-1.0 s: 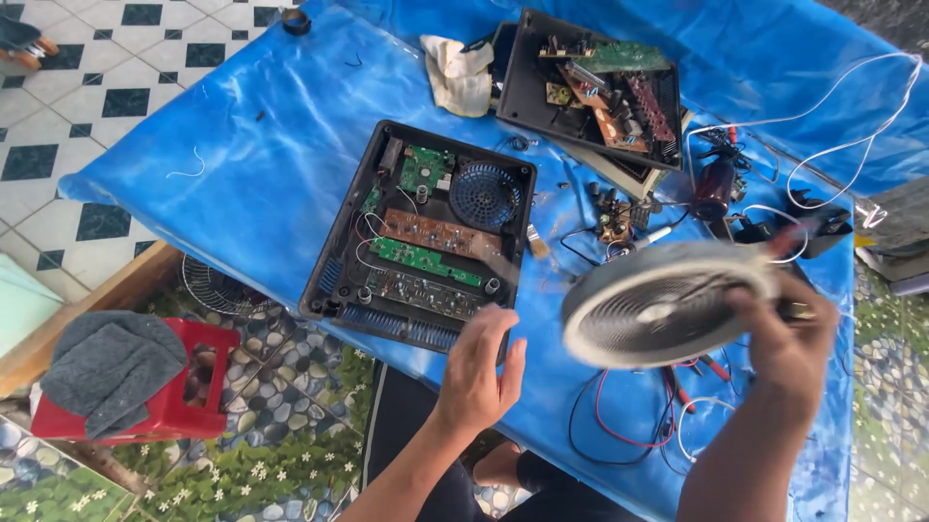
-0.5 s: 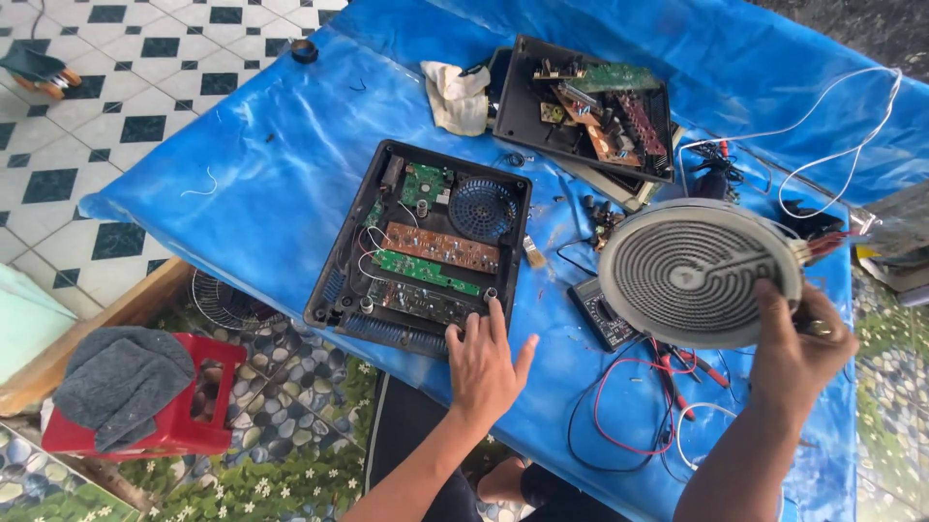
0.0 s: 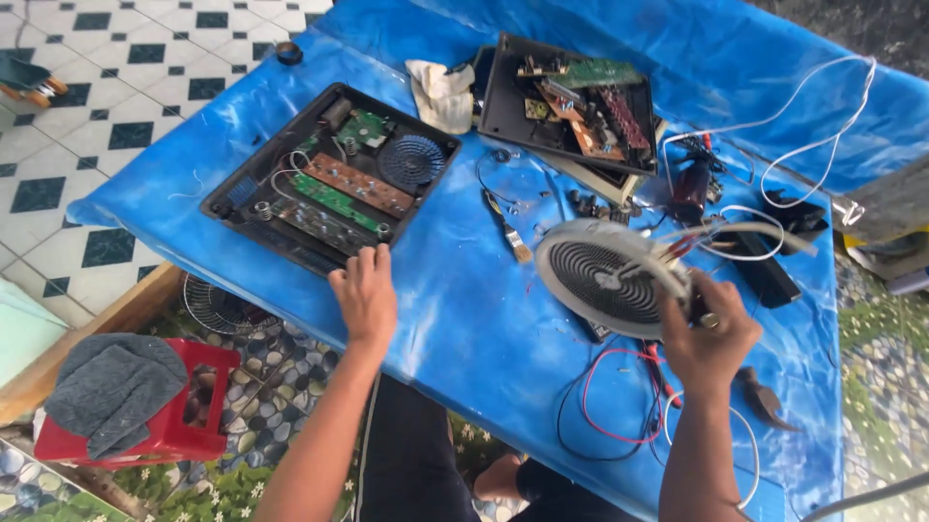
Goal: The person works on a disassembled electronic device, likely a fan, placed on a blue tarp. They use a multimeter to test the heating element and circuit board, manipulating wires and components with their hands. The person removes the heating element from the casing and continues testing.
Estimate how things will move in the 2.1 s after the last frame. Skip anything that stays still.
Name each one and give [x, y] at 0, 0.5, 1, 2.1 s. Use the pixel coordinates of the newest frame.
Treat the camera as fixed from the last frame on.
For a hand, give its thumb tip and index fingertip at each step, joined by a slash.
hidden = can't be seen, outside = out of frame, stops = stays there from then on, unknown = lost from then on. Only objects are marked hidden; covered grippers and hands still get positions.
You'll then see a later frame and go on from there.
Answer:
black plastic casing with circuit boards: [334, 180] [314, 170] [314, 180] [314, 180]
round metal heating element with wires: [610, 278] [526, 298] [504, 322] [497, 331]
left hand: [377, 263]/[383, 248] [354, 253]/[363, 241] [399, 291]/[404, 271] [458, 323]/[455, 307]
right hand: [664, 286]/[686, 271] [538, 327]/[538, 311] [496, 380]/[494, 354] [518, 204]/[496, 217]

